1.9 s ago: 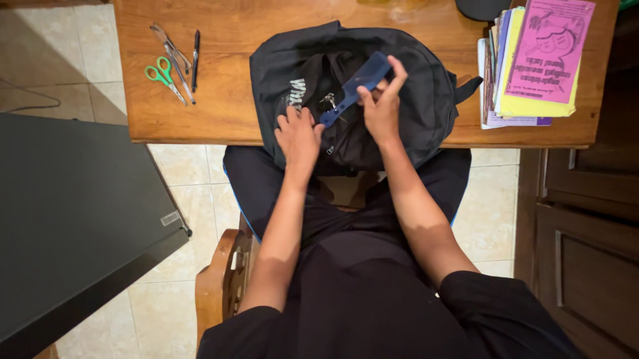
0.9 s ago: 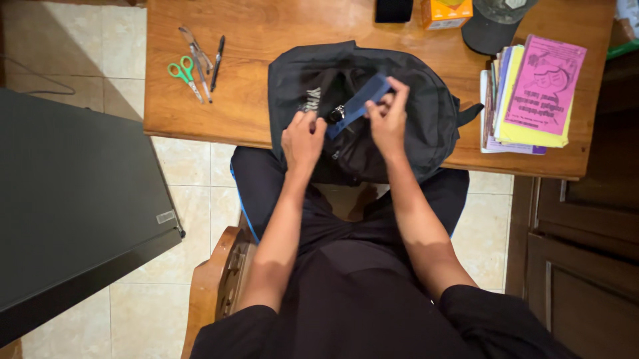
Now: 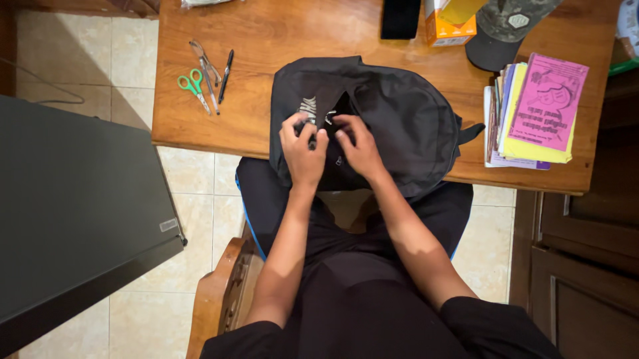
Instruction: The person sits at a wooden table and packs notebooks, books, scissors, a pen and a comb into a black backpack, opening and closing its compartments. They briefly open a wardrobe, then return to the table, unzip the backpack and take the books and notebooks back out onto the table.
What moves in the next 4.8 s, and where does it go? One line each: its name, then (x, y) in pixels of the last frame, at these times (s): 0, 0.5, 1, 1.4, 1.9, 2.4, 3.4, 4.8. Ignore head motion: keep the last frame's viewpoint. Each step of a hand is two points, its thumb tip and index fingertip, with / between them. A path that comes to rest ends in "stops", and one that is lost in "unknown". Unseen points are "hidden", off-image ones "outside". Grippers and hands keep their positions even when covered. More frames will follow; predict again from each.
black pen: (226, 76) (226, 76) (226, 76) (247, 92) (371, 105) (354, 124) hidden hidden
folded eyeglasses: (206, 62) (206, 62) (206, 62) (206, 62) (206, 62) (206, 62) (206, 62) (339, 75)
left hand: (323, 131)/(317, 131) (263, 123)/(272, 111) (206, 109)/(198, 108) (203, 105)/(203, 101) (340, 141)/(312, 122) (313, 132)/(309, 138) (256, 121)/(254, 115) (266, 102)/(257, 103)
right hand: (339, 137)/(336, 125) (303, 118)/(296, 114) (229, 101)/(210, 86) (243, 86)/(241, 80) (380, 95)/(398, 80) (372, 107)/(379, 87) (292, 129)/(289, 123) (359, 71)/(365, 72)

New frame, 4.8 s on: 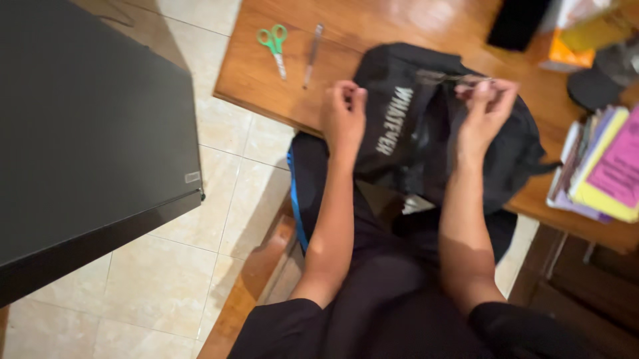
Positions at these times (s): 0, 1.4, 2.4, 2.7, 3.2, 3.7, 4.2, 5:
black backpack: (439, 130) (439, 130) (444, 125) (446, 132) (446, 132) (446, 132) (456, 129) (500, 117)
clear grey pen: (313, 57) (312, 48) (444, 109) hidden hidden hidden hidden hidden
green-handled scissors: (276, 48) (276, 48) (276, 48) (276, 48) (295, 53) (426, 96) (416, 124) (434, 120)
left hand: (364, 89)/(352, 87) (318, 76)/(304, 76) (409, 117)/(396, 126) (363, 92)/(354, 94) (291, 78)/(288, 82) (404, 128)/(403, 127) (406, 121)/(421, 117) outside
right hand: (481, 83)/(485, 85) (351, 112)/(346, 106) (444, 111)/(475, 89) (428, 105)/(428, 95) (374, 110)/(369, 108) (428, 106)/(429, 93) (438, 118)/(451, 102) outside

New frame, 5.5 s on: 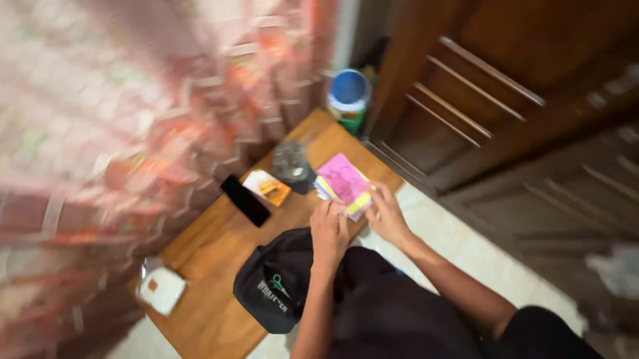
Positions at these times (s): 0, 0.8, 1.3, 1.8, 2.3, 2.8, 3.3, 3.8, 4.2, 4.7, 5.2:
left hand: (342, 211)/(344, 207) outside outside outside outside outside outside outside outside outside outside
right hand: (362, 205)/(362, 186) outside outside outside outside outside outside outside outside outside outside

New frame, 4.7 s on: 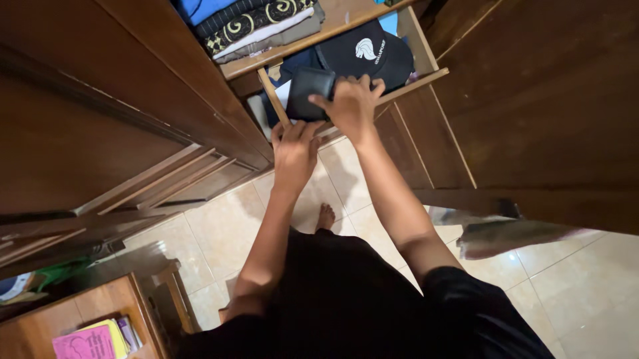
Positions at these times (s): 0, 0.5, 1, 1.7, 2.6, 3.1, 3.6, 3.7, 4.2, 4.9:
black wallet: (310, 94) (397, 81) (338, 122) (362, 182) (365, 287) (217, 219) (209, 139) (211, 146) (75, 315) outside
wooden wardrobe door: (539, 125) (539, 125) (539, 125) (504, 153) (450, 183) (274, 122) (280, 98) (281, 94) (159, 170) hidden
wooden drawer: (349, 75) (346, 72) (318, 50) (309, 63) (309, 63) hidden hidden hidden hidden hidden
left hand: (316, 141)/(320, 124) (308, 136)/(314, 113) (278, 70)/(291, 42) (370, 170)/(382, 155) (374, 269)/(390, 247) (225, 222)/(216, 187) (159, 209)/(138, 176) (158, 214)/(136, 179) (98, 286)/(77, 263) outside
right hand: (314, 95)/(336, 91) (423, 73)/(417, 70) (355, 96)/(347, 89) (395, 167)/(441, 164) (392, 256)/(436, 256) (256, 167)/(275, 150) (248, 106)/(250, 85) (247, 105)/(249, 81) (95, 263)/(86, 239) outside

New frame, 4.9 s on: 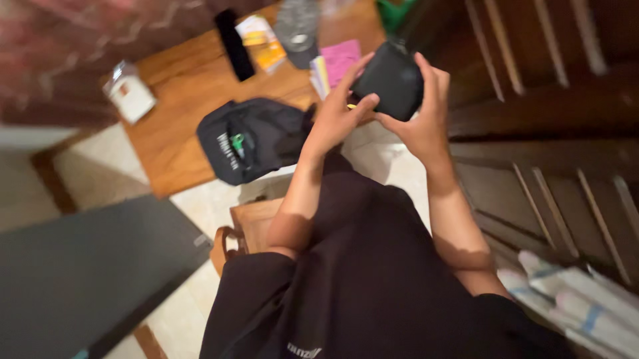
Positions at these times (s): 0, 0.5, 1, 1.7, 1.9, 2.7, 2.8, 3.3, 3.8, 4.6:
black wallet: (389, 82) (265, 68) (193, 66) (202, 90) (244, 107) (257, 146) (254, 146) (240, 149) hidden hidden
left hand: (376, 97)/(370, 53) (260, 89)/(244, 70) (184, 89)/(147, 70) (187, 84)/(186, 75) (229, 96)/(231, 91) (237, 171)/(227, 165) (237, 165)/(224, 157) (232, 165)/(222, 159) (229, 165)/(220, 161) (247, 168)/(241, 167)
right hand: (379, 116)/(421, 54) (274, 105)/(278, 33) (209, 74)/(218, 13) (205, 96)/(206, 76) (246, 116)/(247, 104) (264, 150)/(270, 141) (260, 153)/(268, 141) (239, 150)/(242, 143) (237, 167)/(235, 160) (241, 165)/(241, 166)

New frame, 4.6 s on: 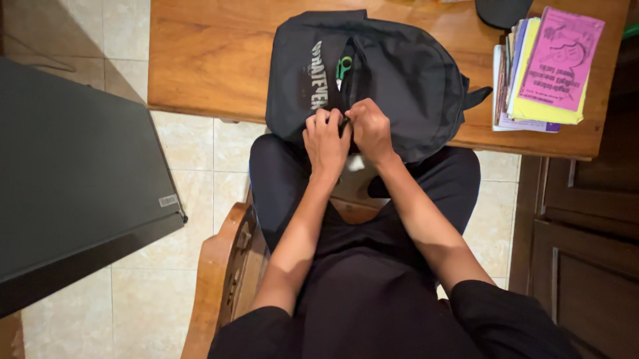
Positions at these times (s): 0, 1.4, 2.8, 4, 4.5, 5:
black backpack: (364, 88) (371, 88) (340, 95) (354, 84) (360, 84) (357, 75)
left hand: (349, 125)/(340, 118) (382, 126)/(377, 113) (323, 47)/(316, 71) (412, 139)/(404, 114) (450, 108)/(447, 105) (478, 33)/(463, 33)
right hand: (351, 112)/(354, 113) (407, 61)/(408, 57) (338, 105)/(338, 98) (455, 64)/(457, 65) (486, 39)/(487, 40) (475, 13)/(476, 13)

